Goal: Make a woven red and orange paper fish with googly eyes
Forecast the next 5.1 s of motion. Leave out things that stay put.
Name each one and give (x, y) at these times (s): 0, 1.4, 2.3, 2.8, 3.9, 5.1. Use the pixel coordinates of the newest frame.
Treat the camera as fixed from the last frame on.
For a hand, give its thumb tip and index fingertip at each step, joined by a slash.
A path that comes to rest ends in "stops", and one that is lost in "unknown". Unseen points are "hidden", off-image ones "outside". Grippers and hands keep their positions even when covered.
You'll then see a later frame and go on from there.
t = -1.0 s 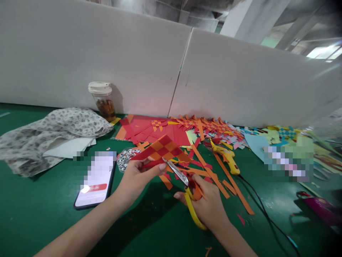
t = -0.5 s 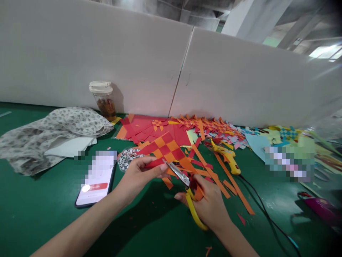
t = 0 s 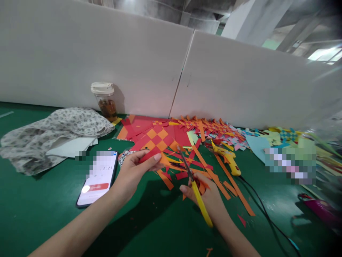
woven red and orange paper fish: (158, 141) (176, 166) (166, 151) (168, 154) (171, 154) (158, 151)
scissors with yellow and red handles: (193, 183) hidden (188, 187) (188, 188) (190, 187) (201, 178)
left hand: (162, 157)/(158, 160) (179, 180)/(176, 183) (167, 165)/(161, 171) (170, 171)/(167, 174) (172, 171)/(171, 172) (162, 160)/(161, 163)

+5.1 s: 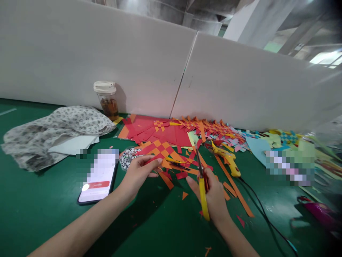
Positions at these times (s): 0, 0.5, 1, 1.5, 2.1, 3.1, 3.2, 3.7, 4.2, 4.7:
woven red and orange paper fish: (159, 151) (151, 151) (153, 151) (153, 152) (153, 152) (174, 170) (174, 169) (174, 171) (172, 167) (182, 167)
scissors with yellow and red handles: (201, 178) (190, 176) (190, 175) (189, 175) (190, 175) (197, 180) (200, 177) (201, 177) (198, 180) (212, 178)
left hand: (163, 160)/(162, 162) (156, 159)/(155, 162) (157, 160)/(156, 163) (157, 161)/(156, 163) (157, 162)/(156, 166) (173, 178)/(171, 183) (173, 177)/(172, 183) (173, 179)/(172, 186) (169, 173)/(168, 172) (166, 186)/(176, 172)
right hand: (189, 178)/(198, 180) (188, 178)/(198, 171) (186, 179)/(195, 171) (186, 179)/(195, 171) (185, 178)/(194, 172) (181, 184)/(191, 178) (184, 180)/(193, 177) (185, 180)/(194, 177) (182, 186)/(191, 181) (189, 181)/(199, 178)

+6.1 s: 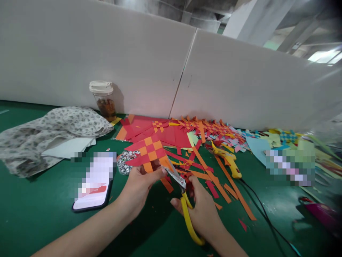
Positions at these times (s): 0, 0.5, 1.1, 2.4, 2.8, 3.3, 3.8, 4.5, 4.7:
left hand: (168, 168)/(165, 160) (169, 171)/(165, 159) (170, 171)/(167, 160) (170, 170)/(166, 156) (170, 170)/(167, 154) (165, 164)/(165, 160) (164, 162)/(161, 150) (166, 166)/(165, 157) (168, 168)/(165, 158)
right hand: (172, 197)/(184, 184) (173, 198)/(184, 186) (173, 201)/(185, 189) (175, 199)/(185, 190) (173, 200)/(187, 195) (173, 199)/(189, 196) (173, 198)/(190, 198) (175, 197)/(189, 197) (175, 198)/(188, 196)

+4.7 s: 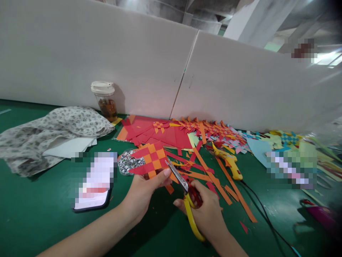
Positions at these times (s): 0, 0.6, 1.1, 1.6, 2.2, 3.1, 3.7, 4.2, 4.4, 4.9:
woven red and orange paper fish: (153, 158) (154, 159) (158, 162) (156, 160) (158, 164) (159, 165) (161, 162) (179, 192) (180, 189) (177, 178)
scissors with yellow and red handles: (188, 193) (188, 192) (188, 192) (190, 192) (187, 193) (188, 196) (190, 193) (211, 179) stops
left hand: (169, 169)/(166, 159) (169, 171)/(167, 167) (173, 174)/(167, 161) (171, 172)/(168, 165) (173, 177)/(172, 174) (173, 178)/(172, 169) (174, 177)/(171, 172) (177, 211)/(178, 207) (173, 200)/(174, 199) (171, 175)/(169, 173)
right hand: (176, 199)/(189, 197) (177, 198)/(191, 197) (176, 197)/(188, 190) (176, 196)/(190, 186) (176, 199)/(188, 192) (175, 202)/(191, 200) (176, 199)/(191, 200) (191, 180)/(198, 179) (190, 184)/(200, 179) (186, 185)/(190, 174)

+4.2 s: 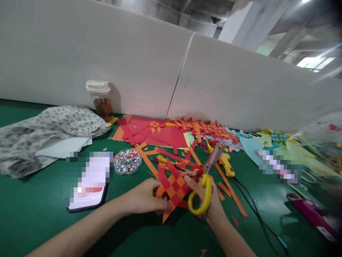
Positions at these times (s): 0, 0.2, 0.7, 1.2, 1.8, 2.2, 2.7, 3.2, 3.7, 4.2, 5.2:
woven red and orange paper fish: (174, 188) (175, 186) (172, 175) (170, 184) (168, 178) (168, 179) (167, 179) (167, 184) stops
scissors with yellow and red handles: (205, 176) (207, 176) (205, 176) (207, 176) (205, 182) (189, 182) (189, 181) (184, 185) stops
left hand: (172, 207)/(173, 203) (169, 197)/(169, 195) (166, 173)/(165, 171) (166, 173)/(164, 173) (163, 167)/(164, 168) (163, 166)/(162, 168) (164, 166)/(162, 168) (166, 170)/(165, 173) (169, 172)/(167, 176) (169, 173)/(167, 177) (167, 173)/(167, 174)
right hand: (186, 177)/(193, 176) (184, 181)/(194, 176) (181, 182)/(185, 172) (184, 179)/(194, 177) (187, 178)/(194, 177) (179, 184)/(187, 179) (180, 184)/(188, 180) (176, 188)/(184, 180) (176, 189)/(184, 181) (174, 190)/(185, 184) (173, 190)/(187, 189)

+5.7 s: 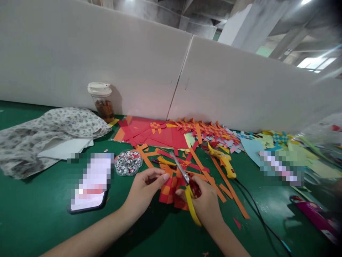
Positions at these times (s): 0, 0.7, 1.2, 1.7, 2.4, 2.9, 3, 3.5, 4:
woven red and orange paper fish: (170, 188) (169, 182) (169, 179) (169, 177) (164, 180) (164, 183) (164, 184) (165, 185) (165, 178)
scissors with yellow and red handles: (189, 186) (205, 175) (205, 175) (203, 169) (193, 166) (188, 167) stops
left hand: (169, 175)/(168, 177) (163, 169)/(161, 171) (162, 169)/(158, 170) (160, 167)/(161, 169) (155, 166)/(156, 168) (156, 169)/(158, 171) (157, 170)/(158, 173) (158, 172)/(159, 174) (153, 166)/(158, 166)
right hand: (179, 187)/(191, 191) (194, 170)/(195, 176) (190, 173)/(195, 176) (193, 173)/(198, 168) (193, 173)/(200, 164) (190, 172)/(189, 170) (184, 176)/(181, 174) (187, 172)/(184, 178) (183, 179)/(181, 179)

